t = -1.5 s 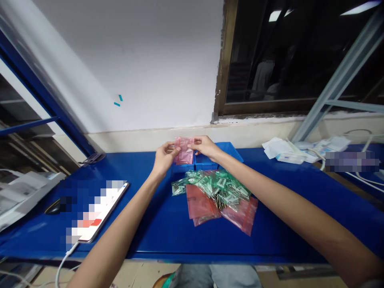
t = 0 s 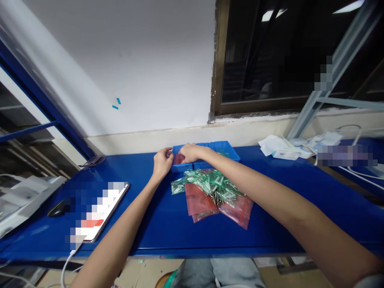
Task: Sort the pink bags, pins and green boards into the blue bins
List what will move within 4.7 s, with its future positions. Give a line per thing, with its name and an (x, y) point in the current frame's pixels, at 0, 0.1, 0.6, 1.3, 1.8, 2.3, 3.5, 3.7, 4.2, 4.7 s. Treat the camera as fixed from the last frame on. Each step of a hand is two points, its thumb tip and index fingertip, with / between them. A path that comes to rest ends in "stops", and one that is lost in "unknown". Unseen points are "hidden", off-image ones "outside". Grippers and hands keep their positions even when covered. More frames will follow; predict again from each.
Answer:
green board in clear wrap: (196, 177) (196, 177) (196, 177) (211, 173) (214, 165) (215, 164) (215, 162) (212, 161) (217, 162) (210, 164)
left hand: (172, 154)/(172, 148) (172, 151)/(173, 146) (207, 176)/(205, 174) (204, 169)/(205, 167) (202, 168)/(208, 160) (206, 172)/(210, 166) (202, 168)/(209, 154) (203, 170)/(211, 157) (203, 168)/(211, 160) (205, 166)/(206, 161)
right hand: (183, 163)/(180, 159) (185, 158)/(181, 153) (216, 178)/(213, 169) (212, 179)/(213, 168) (213, 168)/(214, 159) (213, 168)/(213, 156) (217, 163)/(218, 167) (215, 165)/(216, 166) (215, 167)/(214, 155) (213, 168)/(219, 176)

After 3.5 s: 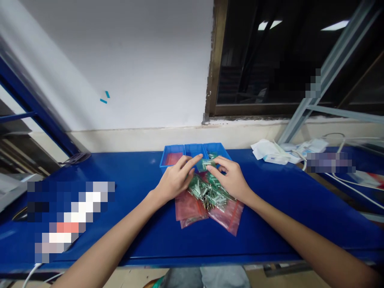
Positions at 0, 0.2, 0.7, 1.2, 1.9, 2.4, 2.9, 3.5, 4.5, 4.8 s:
green board in clear wrap: (206, 164) (204, 163) (209, 164) (202, 166) (217, 151) (216, 158) stops
left hand: (193, 169)/(201, 155) (194, 172)/(203, 158) (194, 170)/(203, 162) (196, 168)/(197, 162) (196, 171)/(202, 160) (191, 168)/(197, 164) (200, 185)/(199, 179) (195, 177)/(198, 178) (201, 183)/(199, 182) (200, 181)/(199, 181)
right hand: (208, 166)/(209, 169) (207, 167)/(207, 168) (206, 169)/(206, 157) (204, 170)/(210, 179) (221, 151)/(224, 147) (215, 163)/(210, 165) (205, 188)/(209, 190) (206, 189)/(208, 192) (207, 187)/(208, 191) (208, 185)/(209, 189)

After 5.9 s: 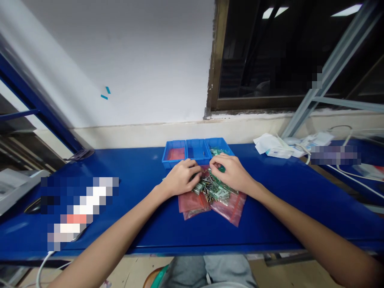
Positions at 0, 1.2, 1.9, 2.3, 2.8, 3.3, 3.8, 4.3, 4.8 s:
small metal pin: hidden (203, 167) (204, 162) (202, 158) (200, 155) (200, 155) (200, 155) (200, 155) hidden
green board in clear wrap: hidden hidden hidden (194, 175) (193, 175) (191, 172) (195, 168) (201, 167) (203, 163)
left hand: (202, 174)/(201, 176) (199, 167)/(203, 167) (200, 162)/(199, 159) (196, 166)/(195, 169) (198, 182)/(196, 172) (193, 176)/(195, 169) (202, 172)/(200, 164) (201, 166)/(201, 167) (194, 163)/(201, 154)
right hand: (212, 166)/(213, 171) (207, 168)/(205, 171) (206, 162)/(206, 164) (207, 160)/(204, 160) (202, 176)/(202, 180) (202, 176)/(200, 175) (205, 170)/(200, 168) (206, 165)/(205, 168) (207, 160)/(209, 159)

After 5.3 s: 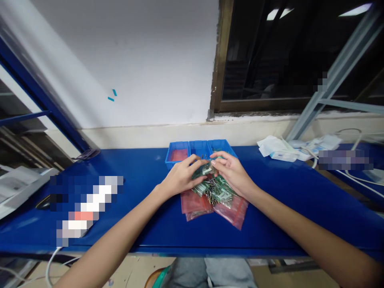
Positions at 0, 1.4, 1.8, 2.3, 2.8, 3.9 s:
green board in clear wrap: (207, 168) (211, 162) (211, 163) (215, 160) (220, 152) (221, 153)
left hand: (204, 175)/(209, 163) (201, 168)/(208, 159) (202, 168)/(208, 163) (207, 159)/(215, 156) (210, 148)/(217, 142) (196, 172)/(201, 171)
right hand: (212, 162)/(212, 159) (212, 161)/(212, 166) (217, 154)/(219, 162) (219, 156)/(220, 150) (229, 146)/(226, 144) (209, 176)/(211, 181)

